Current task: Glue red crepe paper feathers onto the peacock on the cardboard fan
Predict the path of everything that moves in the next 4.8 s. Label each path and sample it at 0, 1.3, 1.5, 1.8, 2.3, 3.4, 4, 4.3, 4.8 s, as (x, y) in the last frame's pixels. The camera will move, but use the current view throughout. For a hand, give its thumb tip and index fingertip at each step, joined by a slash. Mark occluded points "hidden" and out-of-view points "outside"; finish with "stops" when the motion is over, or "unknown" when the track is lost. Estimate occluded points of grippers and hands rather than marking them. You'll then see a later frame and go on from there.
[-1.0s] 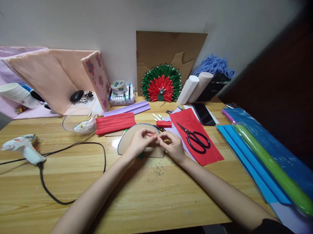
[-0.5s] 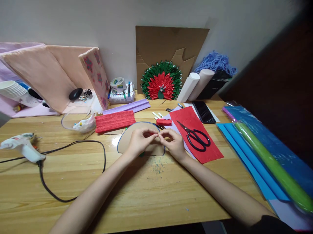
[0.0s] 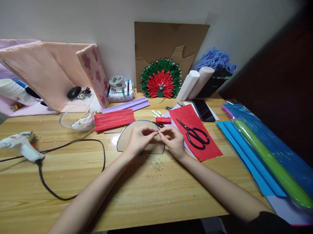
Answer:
left hand: (158, 132)/(158, 132) (158, 134)/(157, 134) (158, 134)/(157, 134) (159, 134)/(157, 134) (158, 135)/(158, 135) (156, 130)/(153, 129) stops
right hand: (160, 134)/(161, 132) (161, 135)/(160, 134) (162, 136)/(160, 135) (162, 137)/(159, 136) (161, 137)/(160, 137) (162, 137)/(162, 137) (160, 138)/(162, 138) stops

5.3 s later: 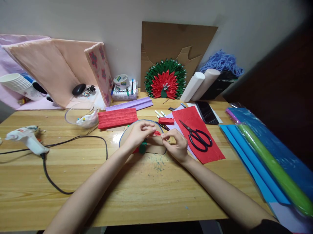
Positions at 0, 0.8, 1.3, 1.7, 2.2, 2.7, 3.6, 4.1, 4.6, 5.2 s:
twisted red crepe paper feather: (157, 133) (159, 134) (160, 133) (159, 133) (158, 133) (160, 133) (163, 129) (162, 131) (160, 133) (158, 135)
left hand: (157, 128)/(155, 126) (157, 133)/(161, 133) (156, 133)/(161, 133) (156, 134)/(158, 134) (150, 133)/(153, 133) (160, 130)/(158, 135) (155, 124)/(154, 126) (165, 138)/(164, 137) (163, 138)/(163, 137) (163, 141)/(164, 136)
right hand: (163, 138)/(163, 138) (165, 138)/(164, 137) (165, 137)/(165, 137) (164, 138)/(165, 137) (164, 138)/(166, 138) (165, 138)/(166, 139) (165, 133)/(167, 131) (165, 138)/(163, 132) (163, 138)/(161, 133) (162, 140)/(163, 136)

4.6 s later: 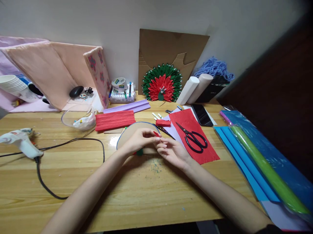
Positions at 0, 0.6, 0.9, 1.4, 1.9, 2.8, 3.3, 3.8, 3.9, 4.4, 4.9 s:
twisted red crepe paper feather: (157, 135) (155, 137) (156, 135) (156, 137) (158, 136) (158, 146) (159, 144) (159, 144) (160, 145) (157, 144) (148, 155)
left hand: (160, 140)/(160, 139) (160, 142)/(161, 138) (161, 142)/(162, 136) (158, 141)/(157, 140) (157, 144)/(158, 139) (158, 151)/(160, 145) (157, 145)/(159, 140) (158, 146)/(158, 140) (158, 147)/(159, 141) (129, 127)/(128, 129) (117, 136)/(119, 134)
right hand: (161, 139)/(158, 135) (159, 141)/(160, 138) (160, 139)/(160, 135) (159, 141)/(160, 139) (160, 143)/(159, 129) (161, 150)/(157, 148) (162, 146)/(159, 146) (160, 146)/(158, 146) (160, 146)/(157, 146) (158, 146)/(158, 146) (148, 156)/(149, 158)

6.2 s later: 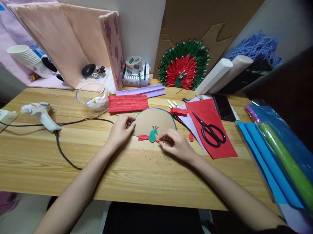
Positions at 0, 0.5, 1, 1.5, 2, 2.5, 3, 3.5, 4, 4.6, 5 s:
twisted red crepe paper feather: (160, 142) (159, 141) (159, 141) (158, 141) (158, 141) (159, 141) (160, 141) (159, 141) (159, 141) (165, 146) (165, 146)
cardboard fan with green peacock: (154, 124) (154, 124) (154, 124) (154, 124) (154, 124) (154, 124) (154, 124) (154, 124) (154, 124) (156, 127) (147, 109)
left hand: (134, 124)/(135, 121) (134, 124)/(135, 120) (134, 124)/(135, 121) (134, 124)/(135, 121) (135, 124)/(136, 121) (135, 124)/(135, 121) (135, 124)/(135, 121) (135, 124)/(135, 121) (135, 124)/(135, 120) (139, 121)/(138, 124) (127, 114)/(127, 117)
right hand: (162, 142)/(161, 142) (162, 140)/(163, 142) (162, 139)/(164, 142) (160, 140)/(163, 142) (161, 139)/(163, 142) (161, 140)/(165, 142) (163, 138)/(166, 141) (163, 143)/(160, 143) (162, 143)/(161, 142) (184, 121)/(181, 121) (176, 122)/(172, 120)

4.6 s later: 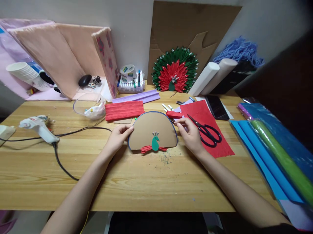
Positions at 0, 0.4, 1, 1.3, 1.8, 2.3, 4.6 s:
twisted red crepe paper feather: (162, 150) (162, 150) (184, 123) (193, 118) hidden hidden hidden
cardboard fan with green peacock: (153, 132) (142, 116) (144, 120) (149, 130) stops
folded red crepe paper strip: (174, 115) (174, 115) (174, 115) (174, 115) (174, 111) (181, 118) (166, 128)
left hand: (135, 128)/(135, 130) (123, 121)/(124, 124) (127, 123)/(126, 126) (133, 128)/(132, 131) (140, 127)/(142, 124) (180, 115)/(178, 122) (170, 124)/(169, 126)
right hand: (178, 124)/(176, 124) (171, 125)/(168, 123) (183, 117)/(184, 120) (187, 115)/(188, 109) (177, 111)/(177, 114) (185, 121)/(188, 124) (189, 135)/(187, 136)

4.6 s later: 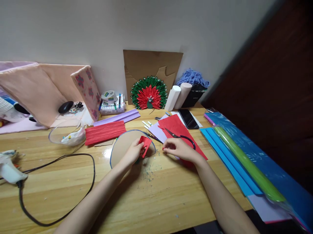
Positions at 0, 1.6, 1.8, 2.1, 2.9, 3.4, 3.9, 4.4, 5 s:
folded red crepe paper strip: (144, 146) (43, 126) (51, 126) (61, 127) (69, 132) stops
flat red crepe paper petal: (165, 152) (144, 157) (138, 158) (134, 158) (146, 146) stops
left hand: (147, 142)/(146, 144) (52, 123)/(57, 130) unknown
right hand: (164, 150)/(164, 151) (145, 158)/(144, 156) (138, 159)/(138, 158) (134, 158)/(134, 158) (146, 146)/(148, 142) (148, 144)/(151, 142) (149, 145)/(150, 143) stops

